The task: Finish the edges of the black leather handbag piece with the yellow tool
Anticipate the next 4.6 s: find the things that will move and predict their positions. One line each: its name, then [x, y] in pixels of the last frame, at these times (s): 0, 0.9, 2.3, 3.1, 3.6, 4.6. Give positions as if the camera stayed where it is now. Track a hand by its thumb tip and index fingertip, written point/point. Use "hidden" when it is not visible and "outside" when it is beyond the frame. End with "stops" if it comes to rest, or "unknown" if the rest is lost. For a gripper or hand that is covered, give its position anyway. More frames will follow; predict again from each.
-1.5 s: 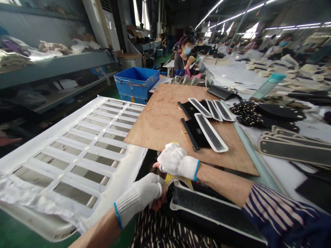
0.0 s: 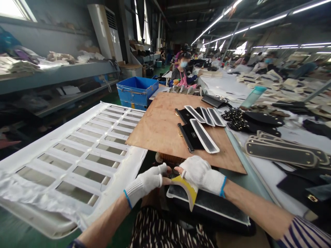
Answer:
black leather handbag piece: [209, 207] [209, 205] [189, 197] [190, 201] [192, 199] [188, 204]
yellow forked tool: [187, 188] [175, 179] hidden [184, 179] [189, 177] [192, 190]
left hand: [174, 182]/[176, 175] [173, 174]/[176, 173] [170, 178]/[172, 174] [169, 170]/[174, 173] [177, 173]/[179, 176] [167, 195]/[165, 182]
right hand: [175, 168]/[184, 172] [169, 161]/[178, 166] unknown

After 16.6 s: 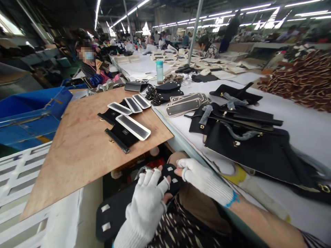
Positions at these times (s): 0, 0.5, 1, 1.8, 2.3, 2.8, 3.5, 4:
black leather handbag piece: [127, 205] [133, 197] [134, 194] [128, 207] [141, 201] [145, 198] [141, 203] [147, 192]
left hand: [166, 193]/[170, 178] [163, 189]/[171, 178] [164, 188]/[170, 178] [171, 197]/[165, 185] [104, 203]/[111, 196] [106, 206]/[112, 195] [102, 208]/[106, 200] [111, 216]/[114, 209]
right hand: [178, 172]/[181, 175] [181, 175]/[187, 181] [182, 174]/[183, 176] unknown

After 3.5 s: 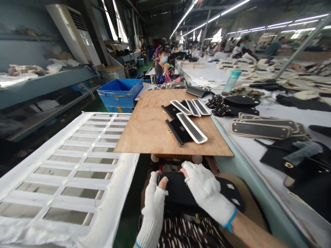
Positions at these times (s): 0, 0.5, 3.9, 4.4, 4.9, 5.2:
black leather handbag piece: [192, 194] [203, 189] [206, 186] [191, 193] [195, 193] [197, 193]
left hand: [164, 175]/[161, 172] [165, 186]/[164, 182] unknown
right hand: [184, 168]/[184, 170] [165, 172]/[165, 174] [161, 174]/[165, 171] [226, 181]/[227, 176] [228, 175]/[223, 179] [228, 176]/[226, 180]

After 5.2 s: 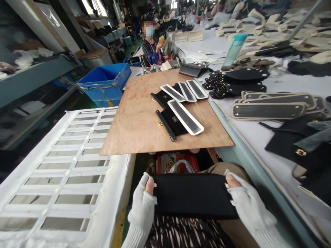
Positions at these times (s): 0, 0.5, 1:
left hand: [151, 177]/[148, 173] [142, 182]/[150, 181] [156, 187]/[166, 177]
right hand: [227, 173]/[225, 173] [230, 177]/[227, 172] [163, 217]/[167, 172]

